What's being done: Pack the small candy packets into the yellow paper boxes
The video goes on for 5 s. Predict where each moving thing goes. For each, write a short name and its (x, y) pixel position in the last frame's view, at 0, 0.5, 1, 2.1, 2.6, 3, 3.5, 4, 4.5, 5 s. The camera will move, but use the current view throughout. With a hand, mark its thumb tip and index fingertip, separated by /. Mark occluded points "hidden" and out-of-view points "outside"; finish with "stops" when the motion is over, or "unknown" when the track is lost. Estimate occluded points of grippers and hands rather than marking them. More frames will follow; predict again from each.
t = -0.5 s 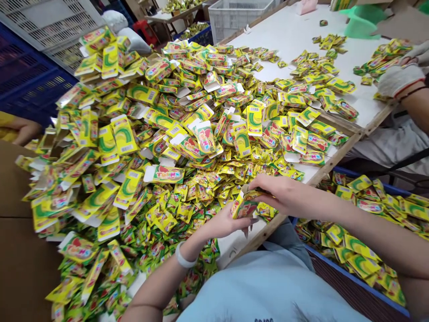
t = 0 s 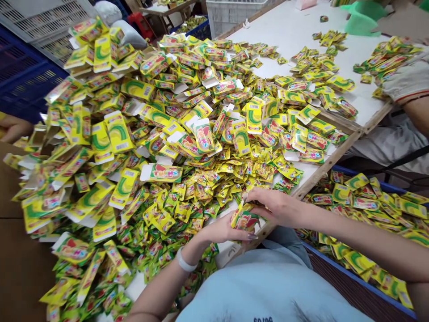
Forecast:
yellow paper box: (244, 219) (251, 220) (263, 210) (352, 112) stops
yellow paper box: (203, 135) (203, 135) (203, 135) (203, 135) (203, 135) (203, 135) (198, 137) (229, 194) (244, 227) (313, 106)
bunch of small candy packets: hidden hidden hidden (247, 196) (245, 201) (258, 191) (276, 171) (243, 179) hidden hidden
left hand: (258, 238)/(251, 230) (269, 238)/(264, 231) (263, 220)/(255, 193) (243, 204)/(244, 212) (238, 197)/(243, 193) (228, 160)/(223, 154) (211, 146)/(200, 140) (253, 208)/(246, 185) (261, 246)/(257, 211) (243, 208)/(237, 195)
right hand: (253, 207)/(245, 205) (260, 218)/(254, 222) (277, 193)/(273, 198) (252, 192)/(255, 193) (254, 198)/(260, 195) (253, 195)/(252, 191) (272, 173)/(270, 173) (245, 185)/(241, 186) (261, 222)/(255, 233) (287, 157)/(287, 149)

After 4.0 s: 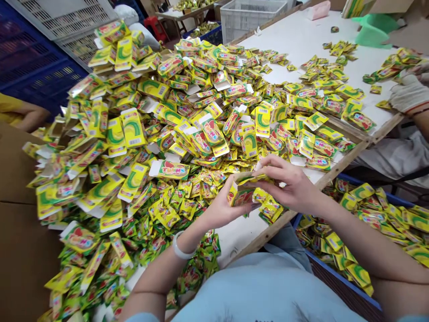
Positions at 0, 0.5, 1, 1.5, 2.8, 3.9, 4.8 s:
yellow paper box: (239, 191) (251, 226) (322, 112) (358, 96) stops
yellow paper box: (249, 141) (249, 141) (249, 141) (249, 141) (255, 170) (249, 215) hidden
bunch of small candy packets: hidden hidden (247, 204) (259, 189) (257, 187) hidden hidden
left hand: (260, 207)/(253, 185) (265, 247)/(261, 212) (247, 209)/(242, 196) (238, 196)/(239, 203) (251, 175)/(251, 164) (266, 235)/(265, 204) (264, 201)/(266, 198)
right hand: (254, 184)/(249, 185) (267, 223)/(260, 233) (294, 160)/(294, 152) (261, 186)/(267, 189) (257, 191)/(252, 188) (262, 219)/(256, 226) (252, 156)/(251, 160)

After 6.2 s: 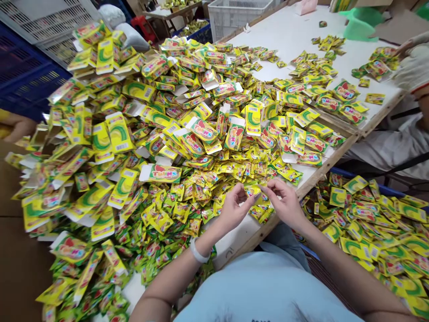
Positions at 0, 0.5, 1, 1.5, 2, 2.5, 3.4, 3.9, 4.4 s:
yellow paper box: (235, 134) (235, 134) (233, 134) (238, 197) (240, 204) (248, 215) (312, 111) hidden hidden
bunch of small candy packets: (256, 191) (276, 184) (268, 188) (254, 184) (247, 192) hidden hidden hidden hidden
bunch of small candy packets: hidden hidden hidden hidden hidden hidden hidden (263, 190) (250, 190)
left hand: (259, 196)/(250, 198) (254, 163)/(245, 142) (235, 143)/(232, 132) (258, 214)/(253, 195) (256, 220)/(251, 182) (258, 235)/(255, 192) (251, 198)/(255, 189) (246, 187)/(246, 195) (238, 192)/(239, 201)
right hand: (263, 187)/(265, 191) (272, 186)/(272, 184) (269, 190)/(261, 186) (254, 187)/(247, 185) (250, 195)/(247, 195) (256, 213)/(259, 222) (292, 163)/(295, 151) (271, 193)/(273, 196) (257, 194)/(262, 198)

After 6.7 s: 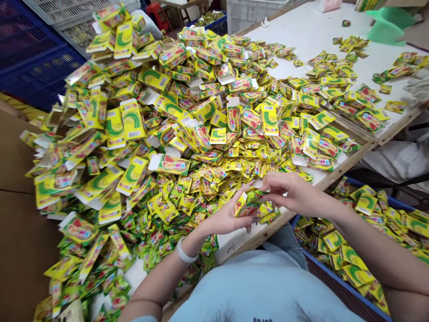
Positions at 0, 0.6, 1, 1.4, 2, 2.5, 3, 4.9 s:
yellow paper box: (247, 203) (253, 208) (262, 212) hidden hidden hidden hidden hidden
yellow paper box: hidden hidden hidden hidden hidden (197, 134) (198, 131) (247, 210)
bunch of small candy packets: hidden hidden hidden (271, 183) (290, 181) (268, 178) (270, 184) hidden
left hand: (259, 221)/(258, 189) (262, 231)/(259, 192) (272, 235)/(258, 189) (257, 188)/(257, 182) (274, 168)/(274, 171) (264, 178)/(267, 187) (206, 131)/(189, 126) (260, 227)/(249, 183)
right hand: (260, 198)/(259, 202) (261, 204)/(263, 209) (278, 207)/(279, 216) (271, 178)/(283, 175) (293, 180)/(300, 181) (263, 185)/(268, 170) (268, 183)/(266, 184) (255, 210)/(253, 216)

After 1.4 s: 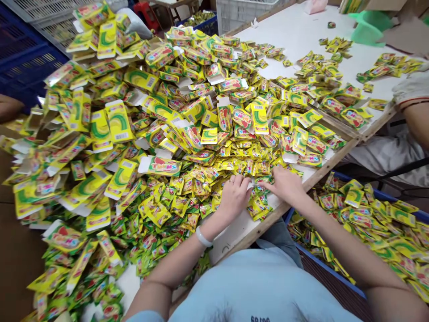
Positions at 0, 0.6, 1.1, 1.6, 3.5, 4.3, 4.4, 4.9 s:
yellow paper box: hidden hidden (187, 136) (189, 133) (237, 210) (286, 99) (289, 92) (289, 92)
bunch of small candy packets: (263, 182) (280, 179) (259, 177) (261, 183) hidden hidden hidden hidden
left hand: (249, 187)/(249, 181) (265, 167)/(265, 170) (254, 177)/(258, 186) (198, 133)/(180, 128) (252, 226)/(241, 182) (252, 210)/(244, 197) (255, 212)/(246, 203) (234, 197)/(235, 196)
right hand: (263, 176)/(275, 173) (282, 178)/(290, 179) (254, 184)/(259, 169) (259, 182)/(257, 183) (246, 209)/(244, 215) (278, 168)/(282, 163) (264, 185)/(268, 179) (258, 191)/(261, 193)

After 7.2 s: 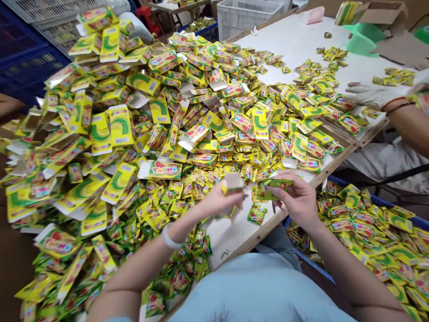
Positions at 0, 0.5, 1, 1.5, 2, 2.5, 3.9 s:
yellow paper box: (232, 190) (244, 211) (249, 225) (359, 126) (355, 126) stops
yellow paper box: hidden hidden hidden hidden (211, 123) (211, 125) (257, 195)
bunch of small candy packets: (269, 189) (253, 206) hidden hidden hidden hidden hidden
bunch of small candy packets: hidden hidden (269, 188) (273, 188) (255, 193) (268, 190) hidden
left hand: (244, 193)/(242, 193) (256, 222)/(257, 199) (265, 247)/(253, 199) (259, 199)/(255, 192) (253, 195)/(252, 197) (220, 141)/(226, 132) (259, 211)/(254, 176)
right hand: (269, 189)/(268, 185) (255, 213)/(245, 211) (265, 219)/(262, 225) (273, 183)/(281, 185) (259, 194)/(267, 191) (270, 192)/(272, 192) (277, 185)/(275, 189)

